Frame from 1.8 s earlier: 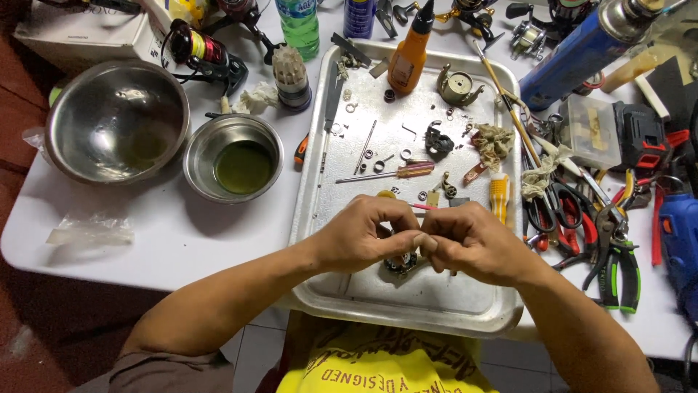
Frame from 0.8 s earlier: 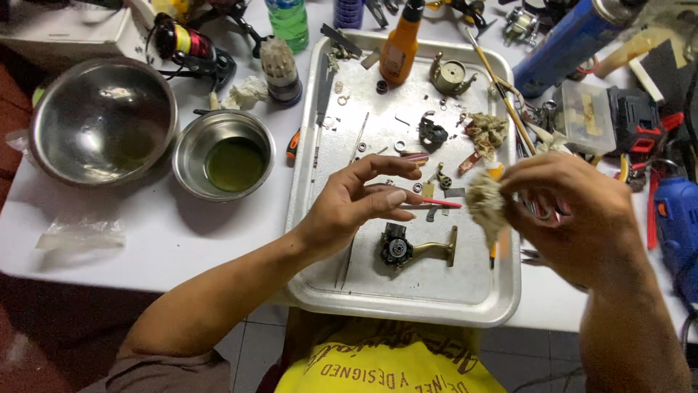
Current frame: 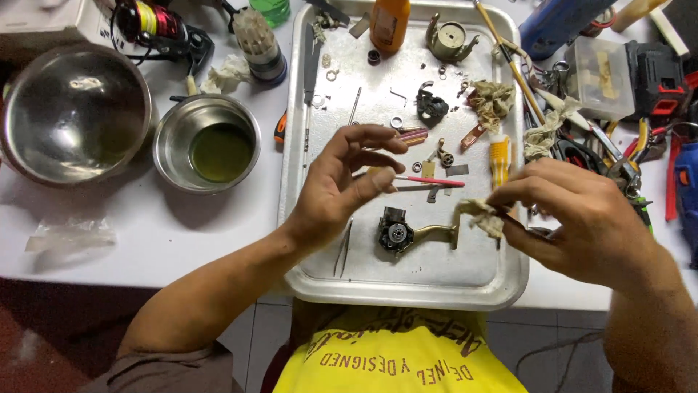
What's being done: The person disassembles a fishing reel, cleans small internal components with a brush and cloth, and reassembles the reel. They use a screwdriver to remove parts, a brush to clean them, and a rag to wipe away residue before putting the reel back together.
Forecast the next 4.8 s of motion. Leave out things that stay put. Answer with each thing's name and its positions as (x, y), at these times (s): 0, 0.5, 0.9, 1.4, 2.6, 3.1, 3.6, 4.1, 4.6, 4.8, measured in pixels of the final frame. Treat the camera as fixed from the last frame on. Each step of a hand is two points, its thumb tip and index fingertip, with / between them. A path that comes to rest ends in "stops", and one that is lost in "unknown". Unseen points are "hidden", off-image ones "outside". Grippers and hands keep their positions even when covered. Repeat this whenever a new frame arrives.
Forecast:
black reel body with gold foot: (404, 234) (399, 236) (413, 217) (396, 180) (390, 169) (387, 158) (377, 153) stops
crumpled off-white rag: (483, 218) (448, 289) stops
left hand: (388, 177)/(390, 137) (352, 141)/(364, 126) (357, 141)/(378, 132) (376, 148)/(417, 138) (366, 143)/(409, 133) (354, 147)/(396, 127) (351, 153)/(387, 122) (354, 152)/(389, 123) stops
right hand: (493, 226)/(492, 201) (445, 238)/(431, 222) (450, 218)/(448, 201) (448, 188)/(449, 156) (452, 203)/(468, 196) (393, 202)/(389, 183) (389, 209)/(388, 176) (388, 205)/(385, 184) (381, 200)/(377, 187) (377, 199)/(375, 184)

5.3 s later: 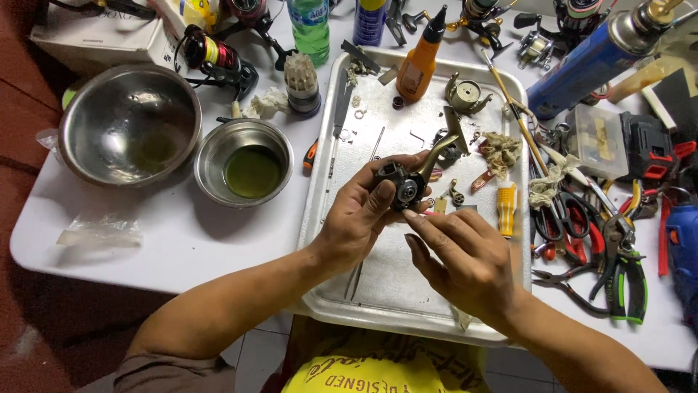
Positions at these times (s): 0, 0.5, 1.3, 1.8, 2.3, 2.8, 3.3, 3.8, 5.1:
black reel body with gold foot: (413, 182) (413, 180) (412, 180) (412, 189) (420, 197) (419, 196) (417, 197) (418, 196) (413, 192)
left hand: (388, 187)/(414, 162) (390, 187)/(408, 160) (385, 187)/(405, 160) (384, 182)/(407, 164) (405, 197)/(415, 172) (409, 200)/(416, 172) (401, 196)/(416, 173) (400, 194)/(418, 172) (399, 216)/(406, 177)
right hand: (407, 236)/(408, 215) (412, 231)/(403, 213) (423, 232)/(411, 212) (429, 224)/(411, 218) (427, 228)/(415, 224) (425, 230)/(414, 227) (425, 232)/(414, 228) (416, 226)/(408, 225) (424, 233)/(422, 214)

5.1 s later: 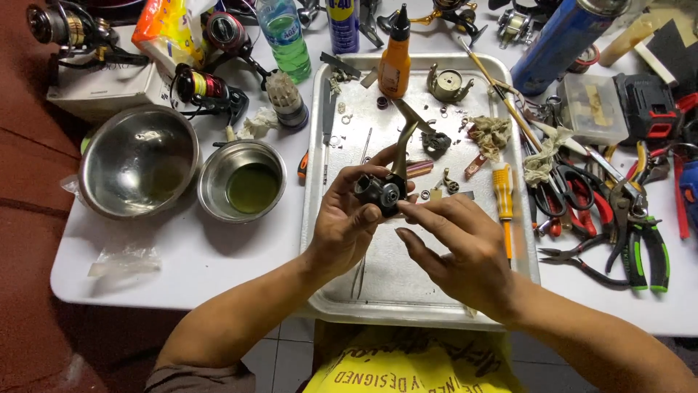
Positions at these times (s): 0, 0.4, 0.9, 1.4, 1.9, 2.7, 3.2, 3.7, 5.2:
black reel body with gold foot: (389, 186) (388, 187) (388, 188) (389, 184) (388, 187) (406, 229) (401, 206) (407, 207) (407, 252)
crumpled off-white rag: (470, 311) (470, 311) (470, 311) (470, 311) (463, 280) (437, 200) (490, 185) (436, 256) (446, 204)
left hand: (377, 210)/(382, 172) (390, 220)/(379, 177) (387, 221)/(379, 177) (352, 182)/(382, 159) (355, 170)/(392, 158) (378, 196)/(423, 193) (375, 183)/(414, 171) (384, 184)/(420, 170) (401, 220)/(433, 207)
right hand: (406, 223)/(399, 205) (406, 206)/(401, 201) (405, 207)/(400, 207) (443, 238)/(442, 225) (467, 278)/(468, 265) (435, 198)/(436, 178) (506, 184)/(496, 162) (477, 190)/(452, 154) (451, 202)/(444, 190)

